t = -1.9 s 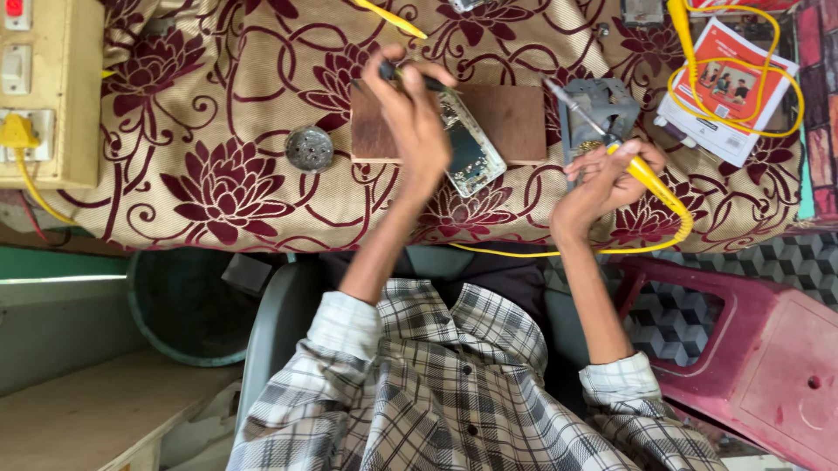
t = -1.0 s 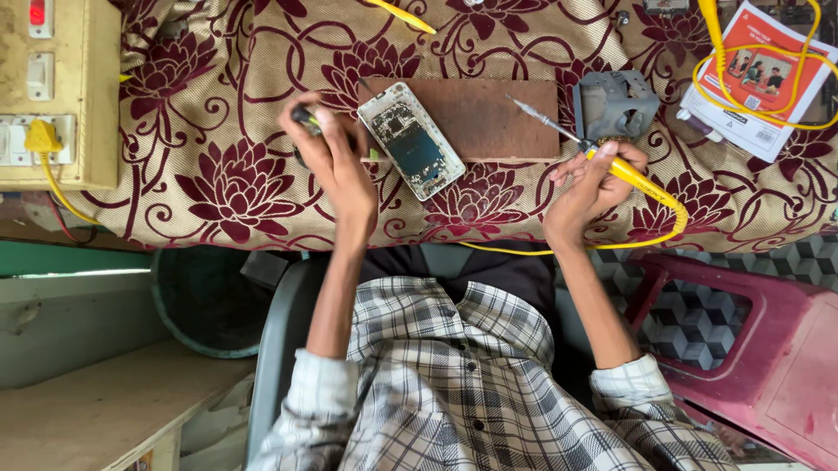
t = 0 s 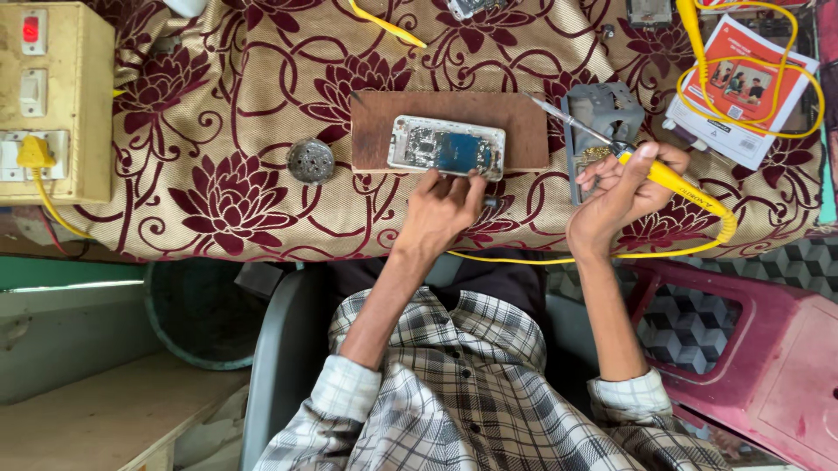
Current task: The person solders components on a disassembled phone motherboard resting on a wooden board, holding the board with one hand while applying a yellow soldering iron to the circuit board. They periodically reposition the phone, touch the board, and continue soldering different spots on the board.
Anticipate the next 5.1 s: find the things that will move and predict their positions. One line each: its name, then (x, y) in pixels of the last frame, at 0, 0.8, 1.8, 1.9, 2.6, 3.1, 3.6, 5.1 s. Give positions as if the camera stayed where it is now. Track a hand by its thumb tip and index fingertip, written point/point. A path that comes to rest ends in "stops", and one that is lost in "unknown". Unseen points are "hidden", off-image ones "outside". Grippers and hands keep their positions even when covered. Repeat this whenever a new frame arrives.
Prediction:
opened white phone with exposed circuit board: (446, 148) (396, 123) (389, 75) stops
yellow soldering iron: (632, 160) (530, 128) (500, 74) (511, 74) (512, 68) (504, 64) (485, 77) (410, 100)
green and black screwdriver: (458, 199) (295, 96) (281, 8) (285, 1) outside outside outside (161, 14)
left hand: (472, 186)/(471, 176) (281, 65)/(267, 49) outside outside outside outside (262, 5)/outside (165, 12)/outside
right hand: (655, 151)/(644, 156) (532, 121)/(541, 117) (505, 59)/(504, 70) (526, 57)/(520, 69) (523, 48)/(518, 61) (517, 45)/(512, 58) (499, 57)/(495, 70) (411, 84)/(420, 101)

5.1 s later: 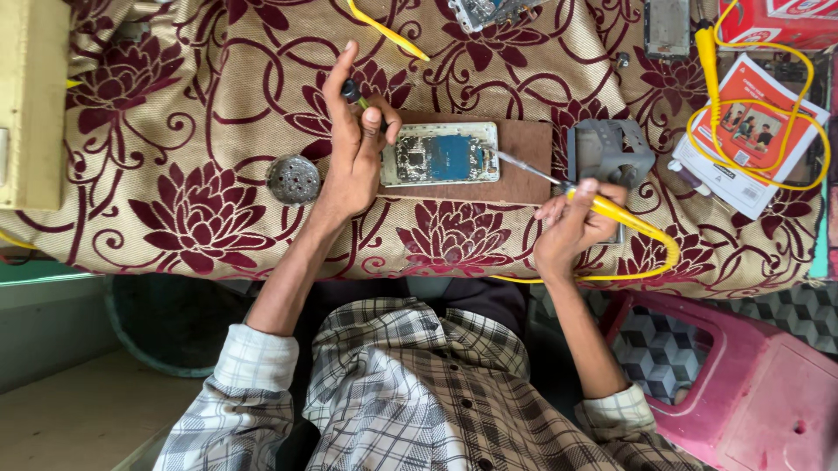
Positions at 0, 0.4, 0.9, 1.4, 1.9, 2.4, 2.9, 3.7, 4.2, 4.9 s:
yellow soldering iron: (580, 195) (556, 202) (523, 226) (503, 237) (493, 243) (489, 246) (481, 246) (472, 236) (475, 237) (483, 237)
green and black screwdriver: (367, 109) (348, 114) (350, 147) (369, 175) (352, 194) (350, 192) (340, 192) (330, 182) stops
left hand: (374, 109)/(348, 58) (349, 112)/(331, 59) (343, 138)/(325, 81) (359, 166)/(357, 126) (347, 193)/(334, 147) (346, 192)/(333, 142) (332, 196)/(323, 143) (323, 188)/(312, 135) stops
right hand: (590, 183)/(585, 194) (561, 188)/(557, 199) (527, 213)/(526, 223) (506, 228)/(503, 236) (507, 234)/(497, 233) (501, 237)/(491, 234) (490, 236)/(481, 235) (484, 224)/(472, 224) (488, 226)/(476, 227) (496, 227)/(485, 224)

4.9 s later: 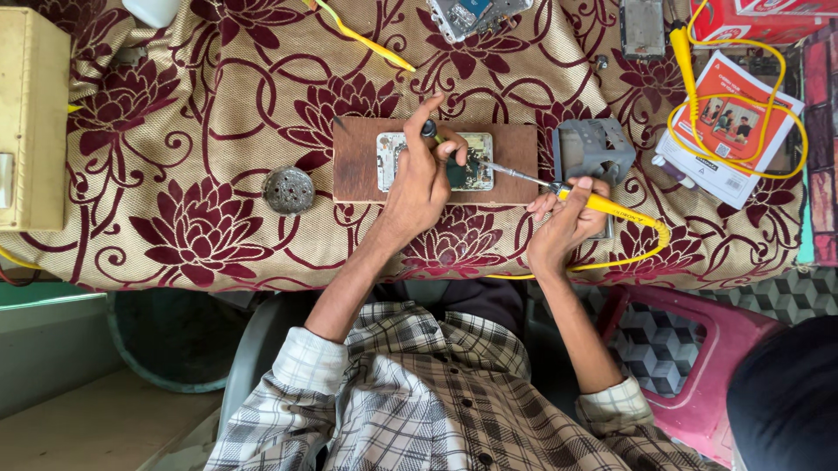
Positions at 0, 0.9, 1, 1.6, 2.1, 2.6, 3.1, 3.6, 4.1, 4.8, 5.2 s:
yellow soldering iron: (572, 195) (571, 194) (571, 195) (571, 196) (566, 197) (564, 199) (559, 203) (556, 199) (596, 206) (566, 207) (625, 227)
green and black screwdriver: (445, 143) (446, 144) (445, 144) (445, 146) (438, 147) (435, 151) (430, 153) (419, 149) (406, 153) stops
left hand: (435, 150)/(435, 96) (436, 154)/(440, 101) (433, 155)/(439, 103) (436, 154)/(438, 108) (429, 155)/(431, 108) (426, 158)/(428, 114) (420, 164)/(421, 118) (411, 158)/(411, 109) (405, 158)/(394, 109) (402, 165)/(388, 119) (403, 166)/(388, 118)
right hand: (588, 183)/(571, 184) (585, 181)/(570, 182) (584, 183)/(569, 183) (585, 182)/(566, 183) (582, 182)/(564, 183) (577, 186)/(561, 186) (571, 187)/(556, 189) (562, 198)/(557, 176) (593, 210)/(592, 216) (580, 198)/(571, 217) (632, 223)/(649, 231)

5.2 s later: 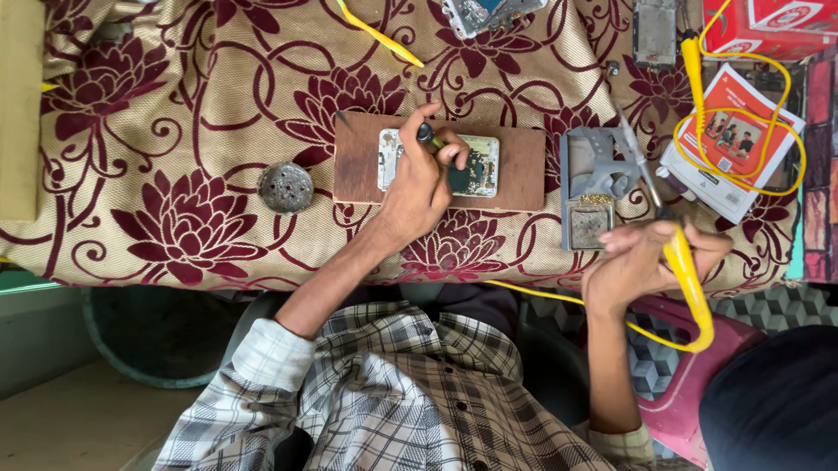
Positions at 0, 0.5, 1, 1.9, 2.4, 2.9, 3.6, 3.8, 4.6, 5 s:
yellow soldering iron: (665, 226) (634, 218) (655, 200) (651, 195) (611, 194) (568, 212) (573, 209) (573, 206) (573, 193) (574, 182)
green and black screwdriver: (443, 145) (445, 144) (442, 143) (434, 140) (430, 146) (432, 156) (440, 152) (440, 150) (437, 140) (438, 127)
left hand: (442, 156)/(436, 106) (448, 150)/(439, 105) (442, 150)/(435, 102) (441, 142)/(428, 99) (439, 145)/(425, 103) (436, 161)/(423, 118) (446, 154)/(432, 111) (445, 153)/(431, 105) (436, 142)/(427, 91) (439, 132)/(428, 79)
right hand: (675, 223)/(687, 231) (658, 212)/(636, 209) (713, 230)/(669, 191) (689, 205)/(658, 192) (634, 185)/(623, 192) (586, 205)/(571, 204) (591, 201)/(577, 201) (590, 198)/(575, 199) (585, 187)/(571, 184) (590, 178)/(575, 176)

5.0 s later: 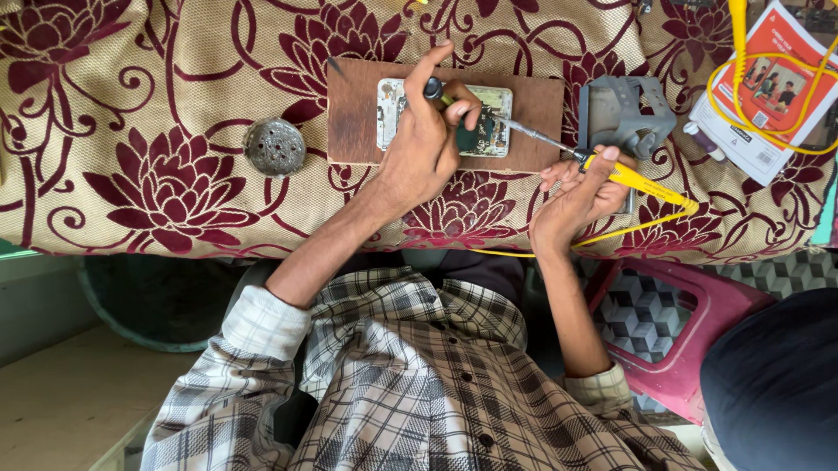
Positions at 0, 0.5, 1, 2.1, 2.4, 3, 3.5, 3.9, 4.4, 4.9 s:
right hand: (615, 157)/(597, 154) (608, 147)/(591, 150) (607, 145)/(591, 147) (610, 145)/(593, 147) (606, 145)/(589, 146) (615, 147)/(601, 146) (613, 148)/(598, 147) (608, 152)/(593, 150) (583, 148)/(592, 151) (581, 131)/(579, 150)

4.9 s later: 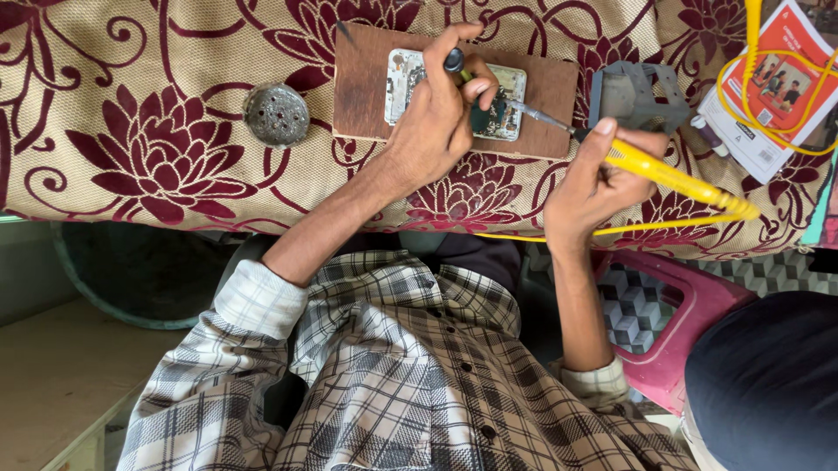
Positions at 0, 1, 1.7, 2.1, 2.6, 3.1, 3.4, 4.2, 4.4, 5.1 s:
yellow soldering iron: (609, 148) (608, 168) (591, 166) (592, 170) (594, 174) (592, 170) (589, 164) (586, 159) stops
green and black screwdriver: (470, 80) (464, 83) (459, 89) (458, 91) (458, 93) (457, 93) (456, 90) (449, 81) (447, 80) (443, 75)
left hand: (467, 89)/(472, 27) (464, 89)/(463, 33) (462, 90)/(458, 39) (460, 92)/(454, 42) (461, 94)/(453, 51) (459, 94)/(450, 49) (458, 89)/(452, 45) (453, 80)/(447, 33) (451, 78)/(443, 33) (444, 77)/(436, 31)
right hand: (609, 121)/(603, 141) (636, 162)/(612, 167) (610, 158)/(599, 164) (612, 162)/(597, 168) (614, 167)/(598, 168) (610, 163)/(593, 162) (606, 159)/(588, 158) (604, 151)/(590, 155) (602, 152)/(588, 157) (600, 151)/(582, 158)

